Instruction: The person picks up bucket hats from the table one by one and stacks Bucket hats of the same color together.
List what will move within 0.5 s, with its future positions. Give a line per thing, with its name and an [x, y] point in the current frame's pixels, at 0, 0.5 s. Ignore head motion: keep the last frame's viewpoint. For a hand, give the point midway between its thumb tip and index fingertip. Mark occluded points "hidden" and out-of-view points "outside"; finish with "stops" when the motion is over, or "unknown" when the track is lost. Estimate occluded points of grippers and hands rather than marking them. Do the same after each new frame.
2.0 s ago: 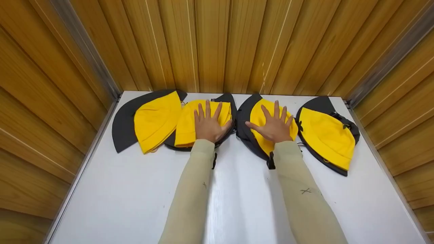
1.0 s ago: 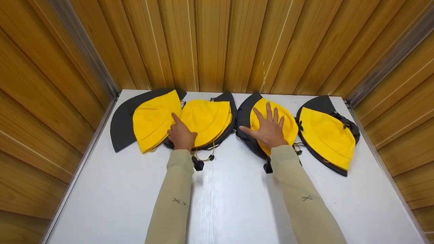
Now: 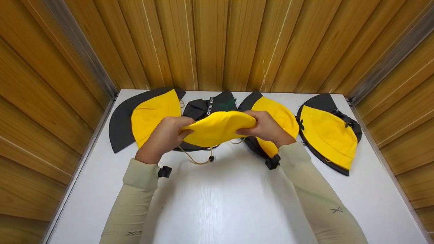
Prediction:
yellow bucket hat: [217, 127] [204, 118]
left hand: [200, 134] [172, 119]

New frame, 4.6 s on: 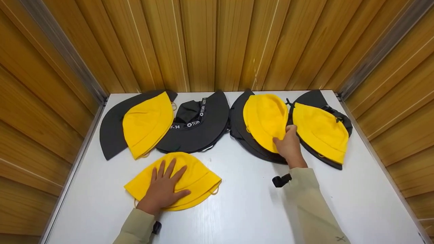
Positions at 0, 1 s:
yellow bucket hat: [266, 122] [255, 99]
right hand: [283, 135] [284, 109]

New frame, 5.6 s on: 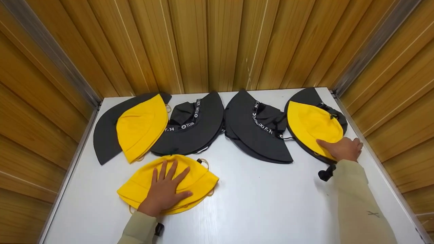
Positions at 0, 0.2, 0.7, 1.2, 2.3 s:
yellow bucket hat: [315, 127] [315, 126] [310, 117] [285, 110] [239, 135]
right hand: [335, 144] [335, 138] [327, 126] [312, 123] [272, 138]

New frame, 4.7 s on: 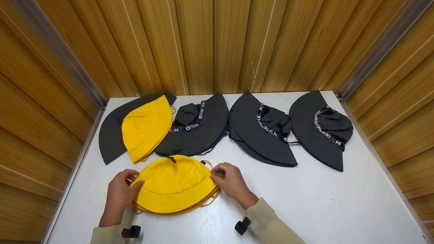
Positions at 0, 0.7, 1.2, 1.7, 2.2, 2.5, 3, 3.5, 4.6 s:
yellow bucket hat: [146, 127] [146, 127] [146, 127] [148, 127] [149, 123] [149, 122] [148, 110] [165, 87] [195, 107]
left hand: [144, 180] [145, 161] [128, 140] [134, 145] [142, 135] [141, 132] [148, 114] [161, 111] [152, 116]
right hand: [214, 177] [185, 186] [186, 187] unknown

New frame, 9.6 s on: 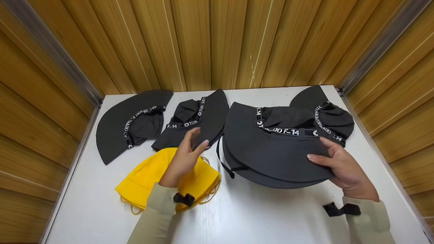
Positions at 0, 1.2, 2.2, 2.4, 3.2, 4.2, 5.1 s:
dark gray bucket hat with lettered band: [277, 142] [265, 132] [271, 164] stops
dark gray bucket hat with lettered band: [324, 117] [324, 117] [324, 117] [324, 117] [324, 117] [322, 122] [332, 107]
left hand: [207, 137] [215, 123] [237, 165] [239, 170] [253, 177] [266, 177] unknown
right hand: [310, 150] [318, 135] [314, 159] [315, 165] [330, 154] [339, 147] [348, 125]

